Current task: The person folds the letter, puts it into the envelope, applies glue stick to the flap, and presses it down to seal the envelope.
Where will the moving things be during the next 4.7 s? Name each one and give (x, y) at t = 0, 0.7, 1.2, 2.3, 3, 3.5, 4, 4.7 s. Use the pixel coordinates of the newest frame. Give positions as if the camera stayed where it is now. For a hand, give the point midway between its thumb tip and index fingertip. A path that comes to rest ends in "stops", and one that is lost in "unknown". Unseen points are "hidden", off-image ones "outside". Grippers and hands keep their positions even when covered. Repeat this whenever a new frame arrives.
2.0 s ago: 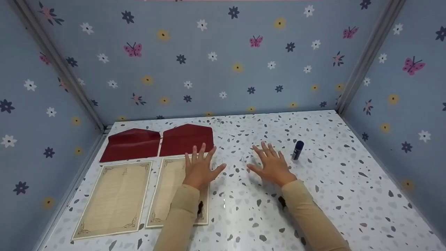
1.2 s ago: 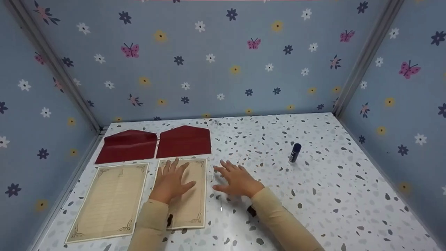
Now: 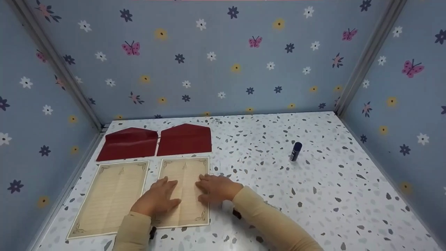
cream letter paper with ornate border: (182, 191) (203, 189) (217, 186) (233, 180) stops
left hand: (173, 188) (191, 189) (205, 186) (221, 186) (217, 198) stops
right hand: (192, 187) (212, 184) (225, 183) (240, 177) (241, 177) (238, 165) (237, 157) (235, 156)

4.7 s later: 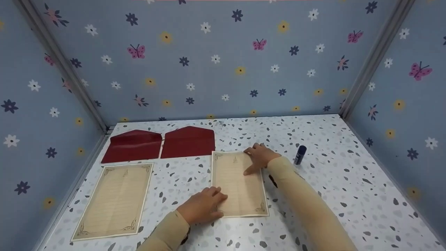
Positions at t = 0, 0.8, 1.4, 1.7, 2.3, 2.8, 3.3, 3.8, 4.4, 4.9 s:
cream letter paper with ornate border: (238, 183) (238, 180) (238, 182) (238, 185) (238, 197) stops
left hand: (220, 202) (220, 201) (220, 201) (220, 201) (219, 202) (216, 200) (203, 196) (215, 193) (224, 193) (218, 192)
right hand: (239, 159) (239, 147) (240, 153) (242, 159) (238, 181) (236, 189) (236, 192) (238, 195) (239, 193) (243, 190)

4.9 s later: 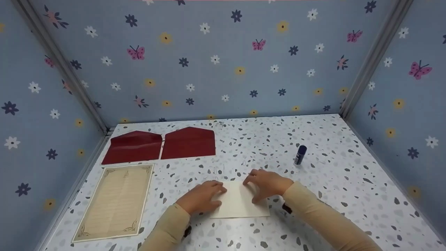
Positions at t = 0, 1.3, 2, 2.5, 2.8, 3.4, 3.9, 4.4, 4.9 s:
cream letter paper with ornate border: (238, 199) (239, 197) (239, 197) (241, 195) (240, 195) (242, 182) (237, 173) (238, 171) (236, 168)
left hand: (219, 192) (215, 185) (217, 176) (218, 174) (219, 173) (218, 174) (224, 178) (221, 175) (216, 164)
right hand: (243, 190) (246, 187) (246, 187) (234, 176) (234, 176) (240, 162) (240, 154) (243, 156) (246, 162)

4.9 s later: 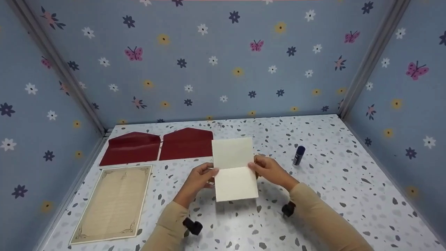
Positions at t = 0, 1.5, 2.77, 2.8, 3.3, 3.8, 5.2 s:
cream letter paper with ornate border: (234, 169) (235, 183) (235, 169) (235, 169) (233, 167) (232, 163) (239, 168)
left hand: (214, 165) (213, 165) (222, 172) (223, 172) (227, 174) (217, 163) (214, 158)

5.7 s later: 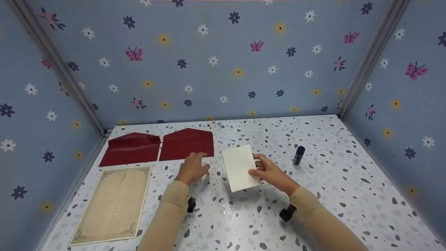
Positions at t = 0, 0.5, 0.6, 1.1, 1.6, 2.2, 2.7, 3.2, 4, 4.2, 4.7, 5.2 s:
cream letter paper with ornate border: (240, 168) (241, 168) (242, 168) (242, 167) (245, 167) (245, 166) (247, 166) (249, 166) (249, 165) (249, 166) (254, 166) (256, 163)
dark red envelope: (187, 145) (187, 145) (187, 145) (188, 145) (196, 150) (204, 159) (209, 169) (209, 176) (210, 176) (210, 176) (211, 175) (217, 173)
left hand: (203, 156) (196, 153) (195, 152) (194, 154) (199, 161) (203, 165) (204, 169) (205, 172) (195, 174) (193, 172) (196, 175) (198, 165)
right hand: (243, 161) (244, 161) (244, 161) (245, 160) (247, 159) (248, 158) (249, 159) (250, 160) (251, 159) (251, 159) (255, 157) (259, 156)

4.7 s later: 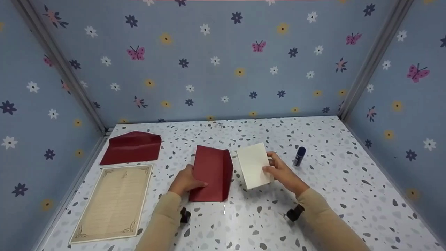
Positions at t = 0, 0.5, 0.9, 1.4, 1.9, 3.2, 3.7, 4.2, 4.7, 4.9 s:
cream letter paper with ornate border: (254, 166) (257, 164) (260, 160) (256, 157) (261, 153) (254, 157) (253, 157) stops
dark red envelope: (212, 174) (217, 172) (222, 166) (231, 164) (234, 162) (237, 161) stops
left hand: (197, 174) (199, 165) (203, 160) (211, 159) (215, 158) (223, 159) stops
right hand: (256, 157) (260, 156) (259, 154) (254, 152) (258, 150) (249, 155) (257, 151) (252, 152) (249, 153) (247, 153)

